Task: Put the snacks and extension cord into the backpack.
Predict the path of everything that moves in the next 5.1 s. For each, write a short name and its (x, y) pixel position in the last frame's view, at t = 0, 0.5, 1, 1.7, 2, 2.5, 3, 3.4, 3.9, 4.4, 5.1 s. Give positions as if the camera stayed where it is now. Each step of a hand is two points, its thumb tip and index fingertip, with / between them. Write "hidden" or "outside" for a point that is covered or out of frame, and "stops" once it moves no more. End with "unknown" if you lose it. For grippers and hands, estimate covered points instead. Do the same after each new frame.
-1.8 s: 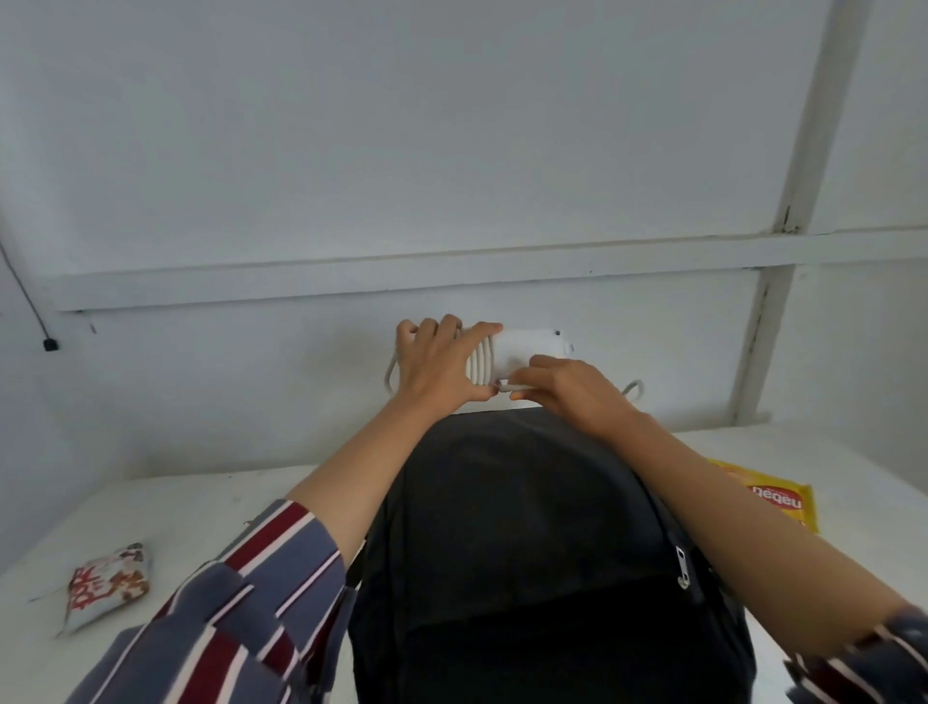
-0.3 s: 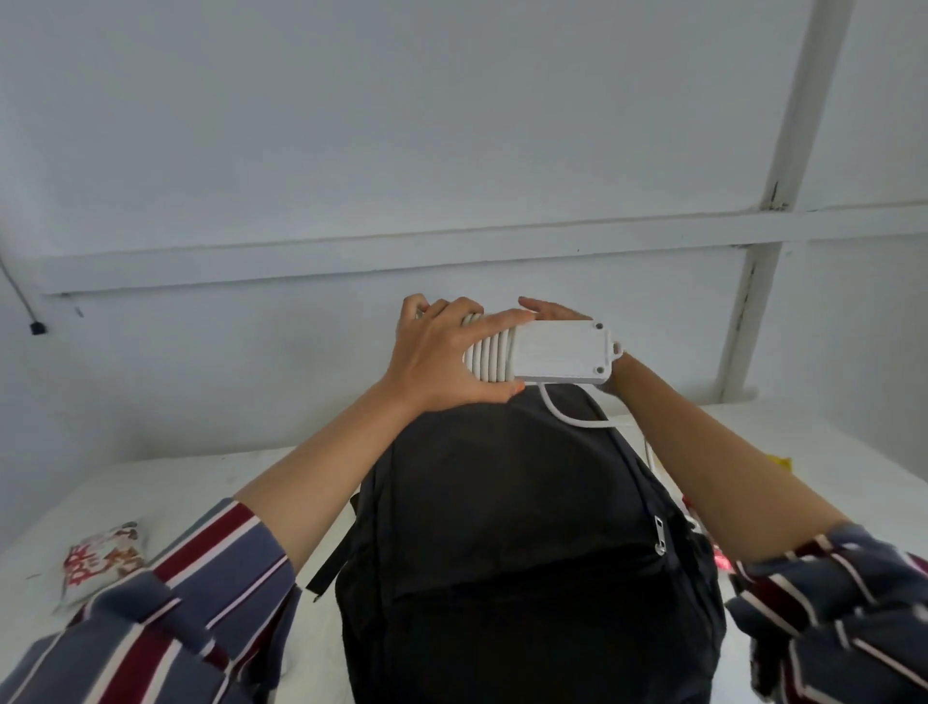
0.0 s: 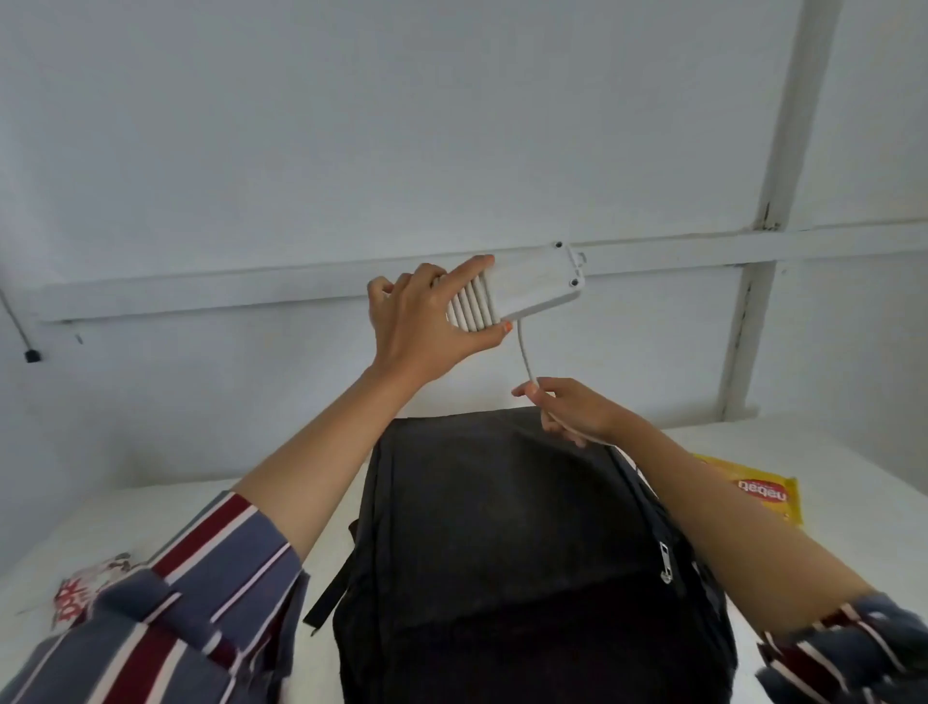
white extension cord with power strip: (484, 298) (473, 347) (510, 361) (506, 378) (497, 379) (464, 363) (496, 378) (491, 391) (492, 389) (467, 388) (477, 383)
left hand: (507, 319)/(482, 254) (482, 367)/(477, 306) (554, 385)/(510, 328) (521, 412)/(507, 333) (515, 408)/(507, 328) (492, 378)/(465, 319) (526, 408)/(504, 333) (529, 424)/(504, 351) (520, 421)/(507, 339) (495, 407)/(474, 340) (505, 402)/(482, 338)
right hand: (524, 386)/(514, 398) (515, 356)/(525, 357) (487, 287)/(504, 300) (517, 316)/(544, 322) (535, 376)/(522, 384) (523, 452)/(540, 444) (517, 350)/(521, 352) (520, 371)/(536, 349) (503, 388)/(501, 385) (503, 429)/(495, 397) (509, 426)/(572, 338)

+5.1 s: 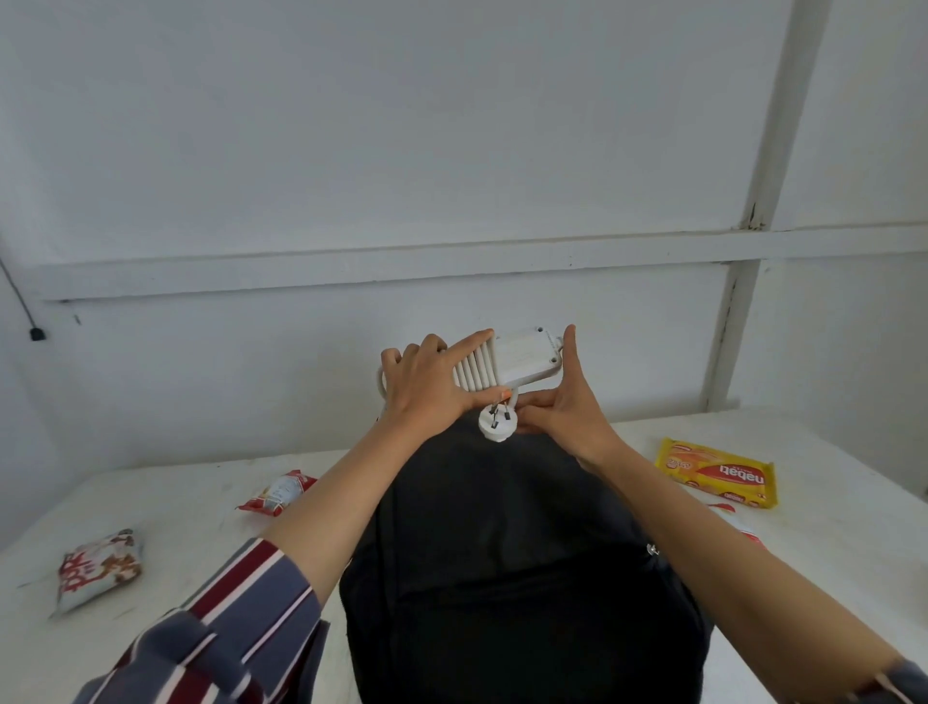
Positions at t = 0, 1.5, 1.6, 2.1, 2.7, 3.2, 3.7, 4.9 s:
white extension cord with power strip: (478, 366) (472, 412) (475, 410) (489, 404) (490, 409) (498, 449) (550, 546) (672, 581)
left hand: (505, 384)/(484, 323) (468, 452)/(481, 369) (471, 451)/(482, 372) (487, 445)/(482, 361) (488, 447)/(489, 364) (496, 496)/(502, 404) (546, 610)/(540, 478) (525, 584)/(524, 554)
right hand: (508, 407)/(569, 325) (519, 443)/(502, 355) (517, 437)/(501, 355) (527, 434)/(524, 370) (526, 436)/(524, 364) (536, 481)/(527, 402) (602, 592)/(568, 478) (767, 646)/(729, 523)

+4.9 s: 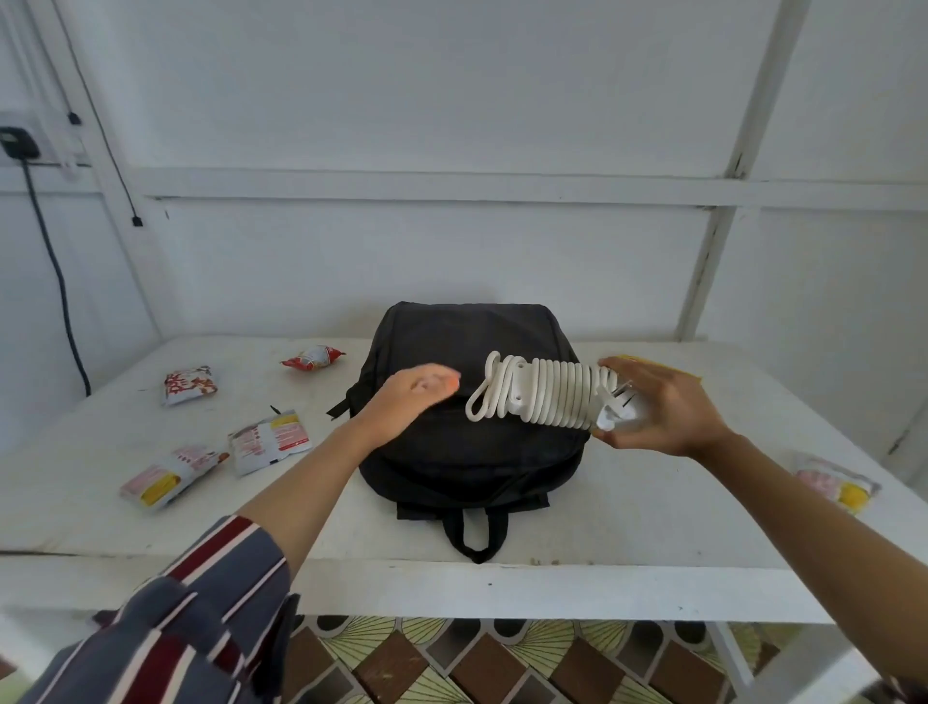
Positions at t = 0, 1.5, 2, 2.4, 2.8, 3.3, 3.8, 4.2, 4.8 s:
white extension cord with power strip: (554, 393) (487, 321) (492, 314) (486, 322) (494, 304) (501, 300) (501, 297) (502, 301) (499, 305)
left hand: (459, 386)/(465, 376) (458, 318)/(449, 295) (464, 300)/(460, 287) (458, 317)/(454, 298) (467, 293)/(463, 278) (447, 284)/(453, 283) (462, 287)/(468, 274) (463, 292)/(474, 280) (475, 278)/(484, 278)
right hand: (598, 427)/(601, 364) (508, 347)/(519, 291) (513, 339)/(528, 287) (508, 342)/(521, 290) (511, 327)/(530, 271) (524, 334)/(543, 278) (521, 331)/(541, 276) (522, 335)/(542, 279) (521, 353)/(532, 270)

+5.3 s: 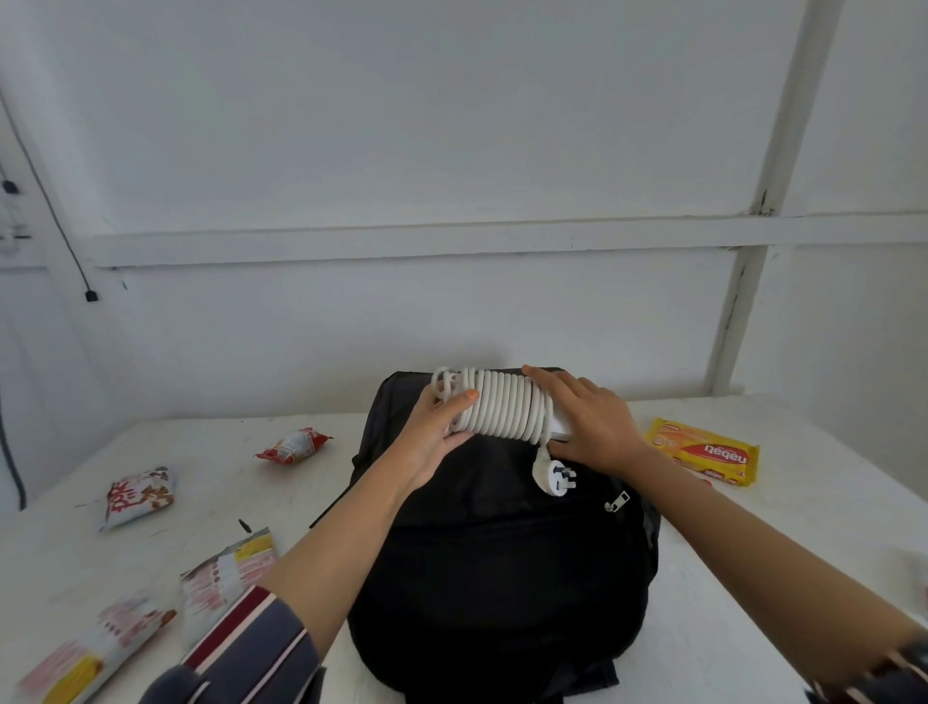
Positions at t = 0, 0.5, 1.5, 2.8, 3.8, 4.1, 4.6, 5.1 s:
left hand: (475, 394)/(469, 378) (466, 399)/(444, 383) (481, 387)/(473, 376) (463, 385)/(467, 377) (485, 397)/(474, 375) (447, 342)/(398, 319) (525, 457)/(529, 344) (514, 444)/(527, 364)
right hand: (549, 442)/(524, 366) (532, 449)/(515, 362) (521, 441)/(532, 373) (531, 428)/(547, 365) (529, 434)/(538, 372) (527, 437)/(530, 367) (499, 460)/(504, 363) (507, 451)/(516, 365)

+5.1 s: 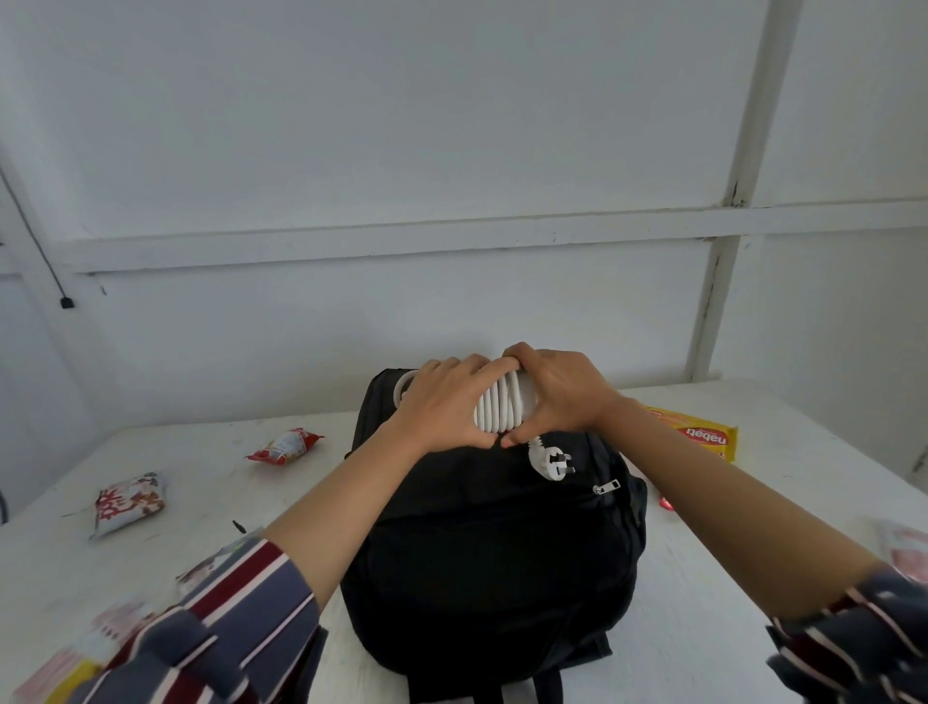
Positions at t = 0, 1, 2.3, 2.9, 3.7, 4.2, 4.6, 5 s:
white extension cord with power strip: (490, 404) (487, 396) (476, 394) (481, 379) (484, 383) (479, 397) (465, 432) (472, 469)
left hand: (504, 432)/(514, 354) (502, 426)/(507, 357) (486, 422)/(497, 349) (493, 404)/(493, 331) (497, 416)/(506, 340) (489, 433)/(509, 352) (474, 478)/(476, 400) (479, 527)/(477, 430)
right hand: (498, 439)/(504, 356) (507, 397)/(505, 362) (557, 345)/(531, 356) (524, 420)/(537, 435) (499, 417)/(515, 406) (502, 426)/(489, 328) (477, 466)/(465, 383) (482, 515)/(479, 422)

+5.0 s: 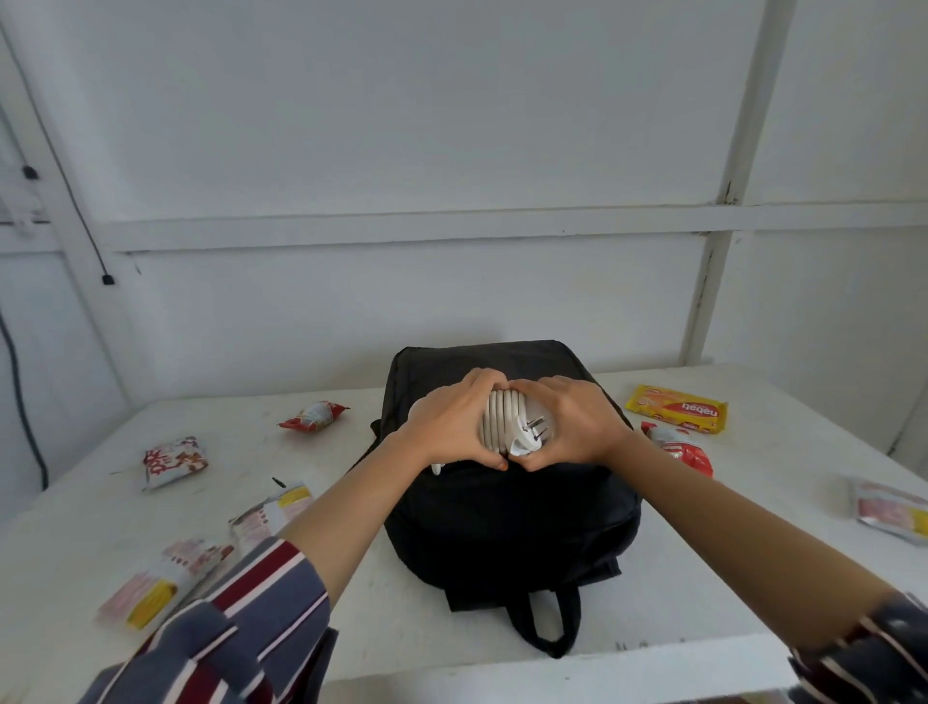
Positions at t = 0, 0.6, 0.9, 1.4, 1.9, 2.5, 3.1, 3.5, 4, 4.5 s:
white extension cord with power strip: (500, 421) (543, 508) (566, 512) (604, 460) (624, 458) (573, 489) (523, 500) (511, 475) (508, 464) (522, 462)
left hand: (507, 469)/(504, 388) (518, 559)/(497, 460) (487, 587)/(493, 467) (474, 519)/(485, 513) (499, 547)/(499, 511) (469, 386)/(484, 374) (467, 403)/(495, 370) (449, 396)/(488, 392) (494, 468)/(487, 395) (498, 478)/(487, 395)
right hand: (512, 456)/(505, 382) (587, 556)/(580, 469) (612, 552)/(605, 465) (637, 510)/(643, 464) (658, 501)/(668, 463) (613, 531)/(612, 486) (556, 520)/(573, 494) (538, 491)/(561, 469) (538, 474)/(543, 440) (569, 500)/(531, 441)

